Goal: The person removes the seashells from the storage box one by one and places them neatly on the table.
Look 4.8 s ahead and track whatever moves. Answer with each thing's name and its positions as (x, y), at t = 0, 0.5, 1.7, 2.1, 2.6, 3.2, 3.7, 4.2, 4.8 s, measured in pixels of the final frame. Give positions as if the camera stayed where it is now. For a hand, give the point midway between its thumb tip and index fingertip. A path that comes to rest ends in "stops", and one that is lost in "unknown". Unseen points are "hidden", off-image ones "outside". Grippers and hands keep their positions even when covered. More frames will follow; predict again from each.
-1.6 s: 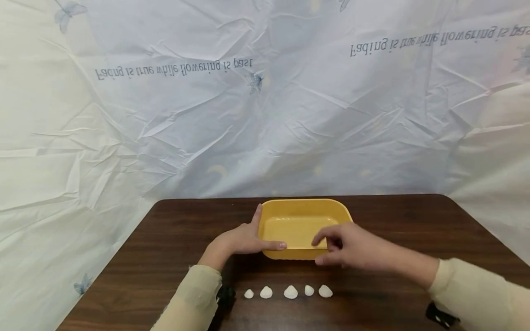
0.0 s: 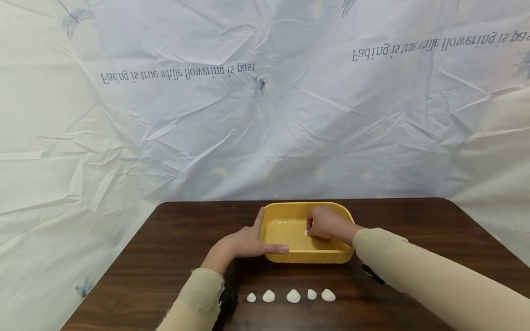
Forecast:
small white seashell: (308, 233) (303, 233) (301, 233) (299, 233) (299, 227) (332, 252) (345, 293) stops
right hand: (311, 237) (305, 236) (302, 237) (300, 237) (301, 233) (333, 258) (346, 300) stops

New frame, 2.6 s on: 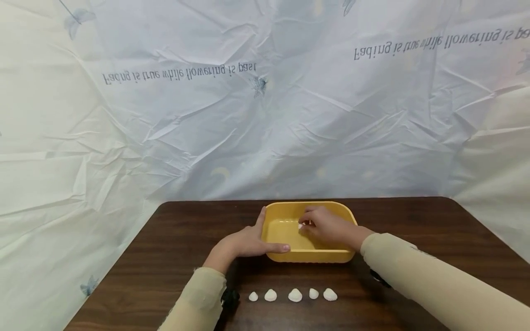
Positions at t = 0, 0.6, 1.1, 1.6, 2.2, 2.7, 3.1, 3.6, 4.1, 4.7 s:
small white seashell: (301, 226) (333, 251) (346, 292) (348, 294) stops
right hand: (303, 232) (335, 257) (348, 299) (349, 300) (349, 301) (341, 291) (311, 254) (289, 240) (278, 250) (287, 253)

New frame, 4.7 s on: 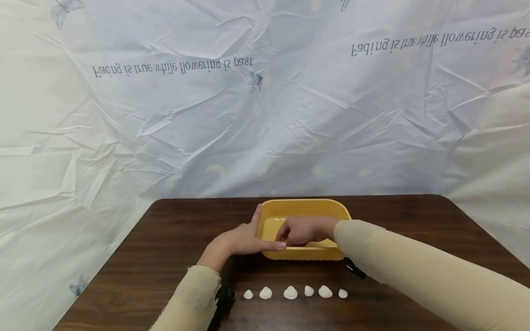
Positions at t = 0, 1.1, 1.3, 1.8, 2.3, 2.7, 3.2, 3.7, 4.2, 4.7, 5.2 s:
small white seashell: hidden hidden hidden (304, 236) (301, 235) (300, 236) (299, 237) (303, 219) (316, 212) (346, 232) (357, 280)
right hand: (282, 251) (326, 248) (320, 250) (306, 238) (305, 239) (302, 240) (302, 243) (305, 225) (318, 218) (348, 237) (358, 288)

